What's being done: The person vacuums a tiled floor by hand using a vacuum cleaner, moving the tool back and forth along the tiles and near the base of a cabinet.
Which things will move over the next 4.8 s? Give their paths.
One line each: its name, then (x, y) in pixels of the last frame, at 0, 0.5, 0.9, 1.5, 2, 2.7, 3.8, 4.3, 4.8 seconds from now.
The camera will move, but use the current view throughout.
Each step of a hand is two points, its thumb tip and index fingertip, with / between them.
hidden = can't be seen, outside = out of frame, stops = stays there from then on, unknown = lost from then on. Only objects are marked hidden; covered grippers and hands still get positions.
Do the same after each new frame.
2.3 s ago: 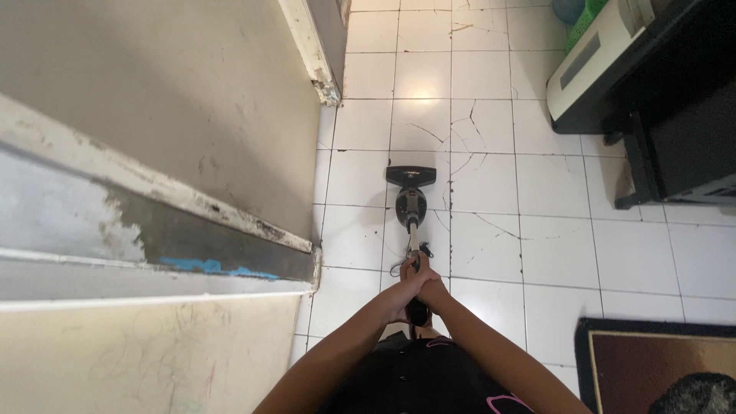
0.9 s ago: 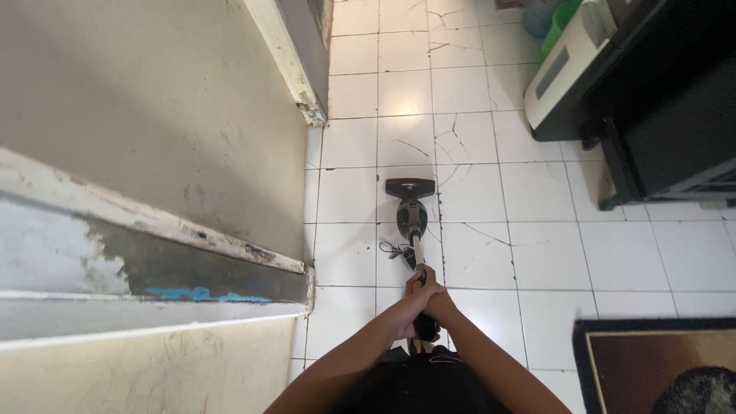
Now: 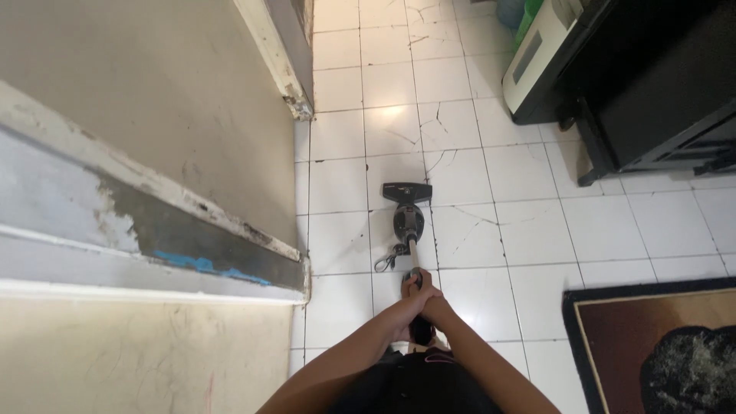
black stick vacuum cleaner: (408, 224) (417, 179) (421, 157) (422, 150) (424, 184) (426, 224) (447, 150) (456, 128) (466, 159)
left hand: (441, 290)/(433, 303) (447, 232)/(443, 253) (452, 204)/(451, 228) (456, 199)/(457, 224) (455, 231)/(452, 254) (457, 289)/(453, 309) (478, 204)/(477, 230) (490, 171)/(486, 200) (519, 194)/(471, 198)
right hand: (411, 296)/(409, 278) (416, 253)/(415, 238) (420, 232)/(419, 217) (426, 213)/(435, 203) (421, 245)/(424, 233) (422, 294)/(422, 277) (447, 217)/(456, 206) (455, 187)/(463, 179) (463, 211)/(466, 203)

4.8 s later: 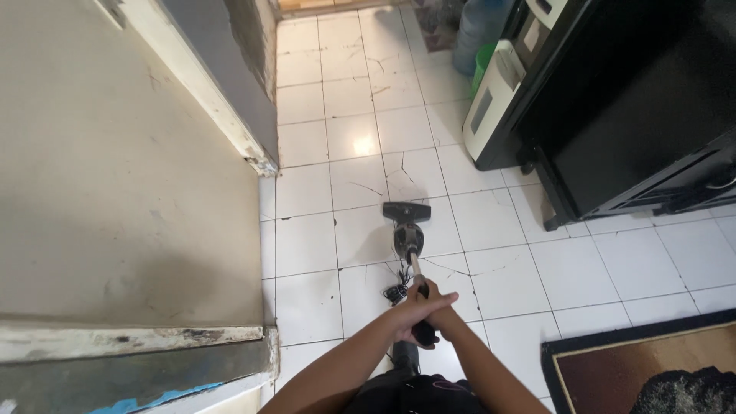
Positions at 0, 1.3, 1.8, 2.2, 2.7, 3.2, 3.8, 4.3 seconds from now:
black stick vacuum cleaner: (408, 240) (403, 257) (403, 237) (421, 246) (433, 293) (432, 329) (446, 279) (465, 240)
left hand: (453, 296)/(415, 285) (453, 320)/(417, 292) (464, 284)/(428, 279) (489, 300)/(451, 289) (494, 366)/(467, 353) outside/(448, 380) (498, 345)/(468, 334) (522, 303)/(479, 287)
right hand: (413, 289)/(417, 277) (420, 304)/(425, 288) (426, 282)/(425, 268) (446, 290)/(447, 276) (451, 339)/(453, 321) (449, 386)/(452, 359) (461, 334)/(464, 317) (477, 296)/(480, 282)

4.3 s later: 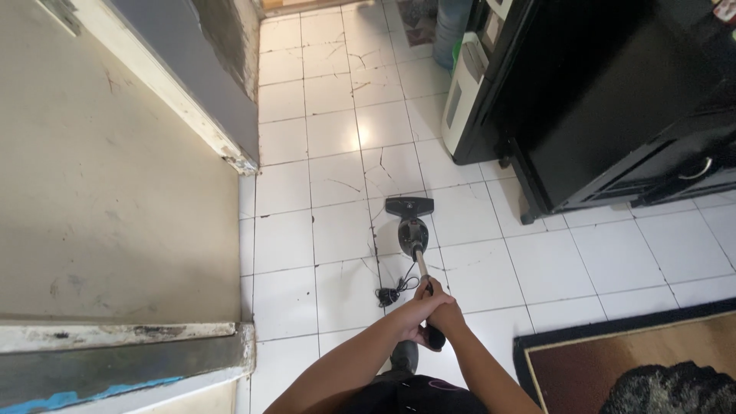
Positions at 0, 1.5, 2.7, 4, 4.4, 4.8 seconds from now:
black stick vacuum cleaner: (413, 237) (391, 295) (428, 195) (391, 192) (389, 195) (403, 182)
left hand: (451, 297)/(422, 282) (389, 382)/(379, 329) (402, 251)/(399, 228) (364, 232)/(371, 214) (360, 240)/(366, 220) (375, 227)/(377, 209)
right hand: (425, 292)/(432, 278) (376, 338)/(393, 328) (394, 240)/(410, 237) (368, 235)/(386, 232) (361, 242)/(379, 236) (371, 228)/(392, 225)

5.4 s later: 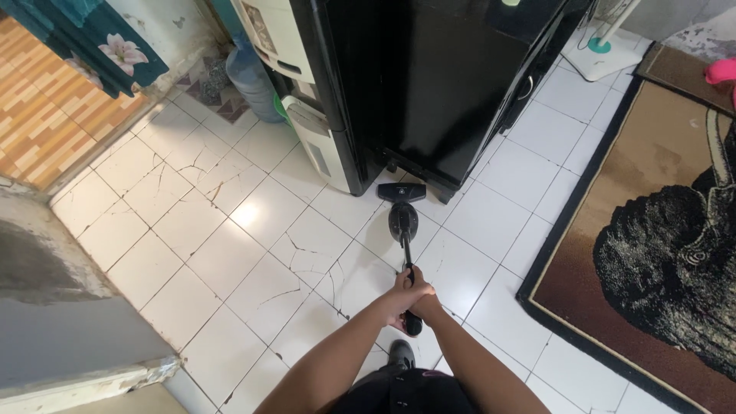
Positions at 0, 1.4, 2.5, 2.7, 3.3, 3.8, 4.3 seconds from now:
black stick vacuum cleaner: (403, 223) (388, 324) (417, 291) (422, 289) (432, 317) (427, 375) (422, 363)
left hand: (434, 292)/(401, 270) outside/(405, 407) (446, 396)/(427, 390) (454, 394)/(437, 392) outside/(432, 384) outside outside
right hand: (403, 287)/(414, 268) (397, 388)/(412, 367) (421, 363)/(433, 348) (425, 361)/(436, 345) (436, 387)/(446, 371) outside outside/(403, 407)

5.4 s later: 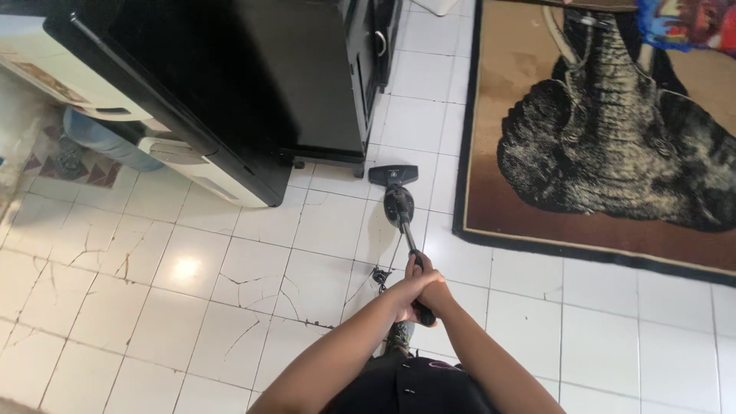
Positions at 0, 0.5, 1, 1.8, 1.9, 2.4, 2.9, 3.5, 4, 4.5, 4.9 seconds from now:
black stick vacuum cleaner: (399, 207) (380, 309) (381, 340) (388, 187) (385, 184) (384, 175) (406, 208) (420, 209) (410, 165) (415, 139) (428, 131)
left hand: (442, 278)/(423, 276) (423, 393)/(415, 394) outside (440, 235)/(435, 253) (437, 229)/(432, 244) (441, 220)/(435, 232) (476, 252)/(470, 267) (493, 245)/(487, 254) (475, 190)/(473, 202) (485, 153)/(480, 165) (495, 149)/(491, 162)
right hand: (410, 288)/(413, 267) (397, 371)/(397, 348) (393, 393)/(394, 368) (408, 249)/(405, 235) (406, 247)/(400, 228) (412, 241)/(409, 228) (438, 259)/(435, 246) (452, 251)/(445, 242) (441, 202)/(437, 192) (448, 179)/(438, 164) unknown

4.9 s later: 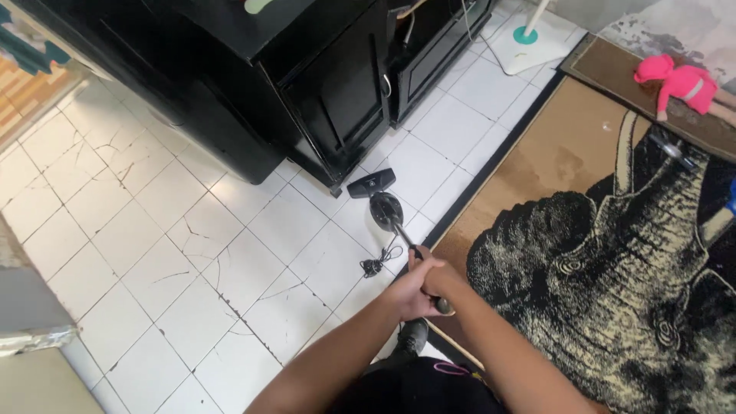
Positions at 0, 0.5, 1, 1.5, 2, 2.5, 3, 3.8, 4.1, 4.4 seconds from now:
black stick vacuum cleaner: (386, 213) (363, 248) (363, 275) (359, 240) (381, 204) (439, 200) (472, 232) (507, 261) (503, 241) (489, 199)
left hand: (441, 263)/(444, 272) (420, 292)/(428, 304) (418, 329)/(426, 347) (414, 292)/(422, 306) (449, 243)/(454, 256) (526, 240)/(515, 251) (569, 271)/(553, 277) (619, 319)/(555, 306) (608, 282)/(550, 278) (587, 224)/(547, 234)

